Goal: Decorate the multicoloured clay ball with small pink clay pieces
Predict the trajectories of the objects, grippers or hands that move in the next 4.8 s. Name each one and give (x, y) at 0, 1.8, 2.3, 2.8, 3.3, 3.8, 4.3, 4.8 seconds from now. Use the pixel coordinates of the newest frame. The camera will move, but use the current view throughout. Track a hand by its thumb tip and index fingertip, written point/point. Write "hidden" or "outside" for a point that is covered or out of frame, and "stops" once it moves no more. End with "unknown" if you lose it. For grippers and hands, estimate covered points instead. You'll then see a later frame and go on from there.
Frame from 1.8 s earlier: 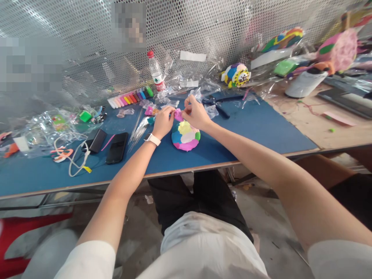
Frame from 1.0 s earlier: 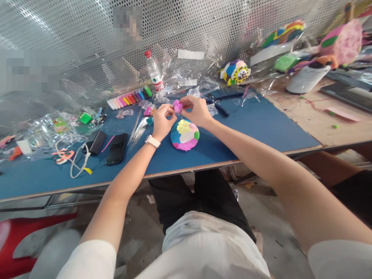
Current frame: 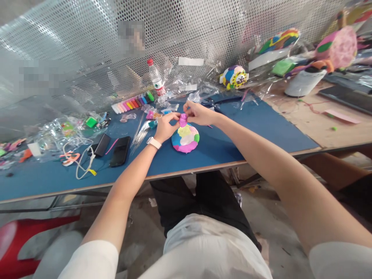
pink clay lump: (183, 120) (178, 121) (178, 121) (174, 116) (176, 117) (176, 118) (172, 116) (166, 114)
small clear clay wrapper: (183, 119) (176, 120) (176, 120) (173, 114) (174, 114) (174, 115) (172, 114) (164, 114)
left hand: (180, 122)/(179, 123) (173, 122)/(176, 112) (172, 122)/(175, 113) (171, 118)/(170, 111) (175, 115)/(170, 109) (171, 112)/(173, 114) (171, 113)/(172, 114) (174, 110)/(174, 115)

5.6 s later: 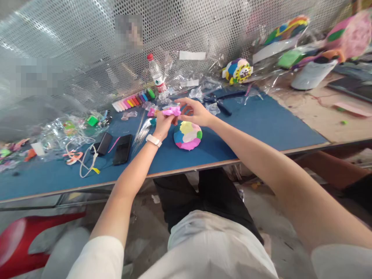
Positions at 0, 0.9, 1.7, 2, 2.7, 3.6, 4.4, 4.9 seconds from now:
pink clay lump: (172, 112) (178, 105) (174, 109) (176, 110) (183, 102) (177, 111) (184, 108) (185, 107)
small clear clay wrapper: (170, 112) (176, 105) (172, 109) (174, 110) (181, 103) (176, 112) (183, 107) (179, 107)
left hand: (180, 110)/(176, 116) (177, 109)/(175, 116) (169, 103)/(171, 113) (171, 104)/(171, 116) (172, 107)/(171, 112) (174, 106)/(175, 107) (182, 114)/(180, 108) (181, 112)/(175, 107)
right hand: (177, 119)/(174, 106) (178, 112)/(178, 107) (176, 114)/(175, 110) (181, 111)/(176, 106) (184, 104)/(183, 97) (178, 111)/(176, 101) (186, 108)/(182, 109) (177, 113)/(180, 108)

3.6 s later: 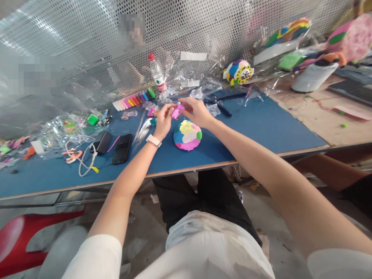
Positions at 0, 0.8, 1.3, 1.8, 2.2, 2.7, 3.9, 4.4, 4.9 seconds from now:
pink clay lump: (178, 111) (184, 108) (185, 107) (185, 109) (184, 111) (182, 109) stops
small clear clay wrapper: (177, 112) (184, 107) (180, 107) (178, 108) (178, 112) (176, 109) stops
left hand: (175, 106)/(175, 107) (182, 114)/(181, 109) (181, 112)/(176, 107) (179, 110)/(179, 110) (177, 108)/(178, 112) (173, 105)/(173, 109) stops
right hand: (179, 111)/(177, 101) (187, 108)/(182, 109) (177, 113)/(181, 108) (179, 114)/(180, 110) (182, 115)/(178, 112) (180, 115)/(177, 109) (181, 112)/(177, 109) (177, 111)/(179, 108) (177, 108)/(180, 110)

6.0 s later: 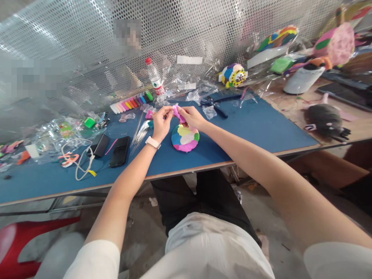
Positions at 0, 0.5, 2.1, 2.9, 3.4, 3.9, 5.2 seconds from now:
pink clay lump: (179, 115) (181, 113) hidden (184, 110) (197, 98) hidden (196, 106)
small clear clay wrapper: (176, 109) (177, 109) (176, 110) (180, 117) (179, 102) hidden (175, 104)
left hand: (175, 110)/(175, 110) (177, 112)/(176, 114) (175, 111)/(176, 111) (174, 113)/(182, 113) (163, 105)/(177, 103) (162, 105)/(181, 105) (153, 103)/(172, 100)

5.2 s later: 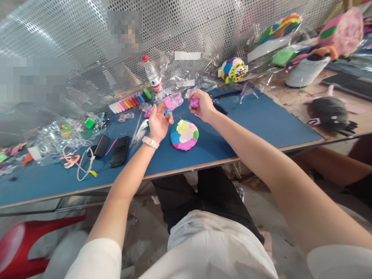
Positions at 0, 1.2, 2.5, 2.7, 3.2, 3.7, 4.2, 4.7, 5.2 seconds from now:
pink clay lump: (195, 103) (184, 104) (187, 105) (187, 105) (189, 110) (189, 113) (191, 115) (192, 114) (190, 111)
small clear clay wrapper: (173, 102) (175, 108) (172, 109) (173, 108) (175, 102) (174, 106) (173, 108) stops
left hand: (151, 101)/(170, 98) (164, 102)/(178, 101) (170, 106)/(168, 115) (170, 106)/(169, 114) (175, 111)/(174, 109) (177, 113)/(175, 113) (176, 112)/(174, 113) (173, 109)/(174, 114) (176, 110)/(175, 117)
right hand: (189, 91)/(191, 97) (172, 102)/(174, 106) (173, 106)/(181, 111) (173, 106)/(181, 111) (176, 97)/(183, 108) (175, 101)/(183, 109) (175, 107)/(182, 112) (178, 106)/(183, 111) (176, 102)/(185, 108)

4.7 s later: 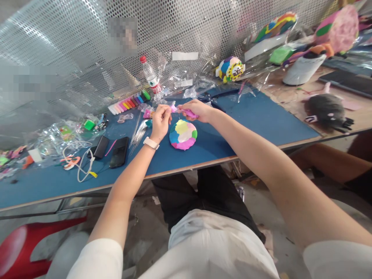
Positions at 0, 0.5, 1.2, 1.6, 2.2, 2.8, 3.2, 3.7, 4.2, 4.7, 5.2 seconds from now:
pink clay lump: (190, 114) (188, 111) (183, 98) (174, 107) (186, 108) (184, 108) (186, 104) (182, 100) (179, 104) (176, 106) (183, 97)
small clear clay wrapper: (173, 108) (174, 110) (176, 112) (174, 118) (177, 120) (174, 115) (174, 114) (169, 110) (171, 110) (173, 114) (172, 102)
left hand: (171, 109)/(173, 114) (174, 110)/(173, 117) (170, 106)/(173, 113) (172, 109)/(171, 114) (178, 117)/(175, 120) (178, 112)/(176, 118) (172, 108)/(172, 117) (167, 106)/(170, 112) (170, 107)/(171, 114) (173, 109)/(176, 118) (165, 106)/(170, 100)
right hand: (176, 106)/(181, 111) (174, 102)/(183, 109) (176, 106)/(172, 90) (173, 115)/(163, 99) (181, 116)/(179, 111) (179, 116)/(174, 111) (177, 110)/(176, 104) (176, 108)/(175, 95) (174, 110)/(174, 101) (176, 110)/(172, 107) (178, 94)/(178, 98)

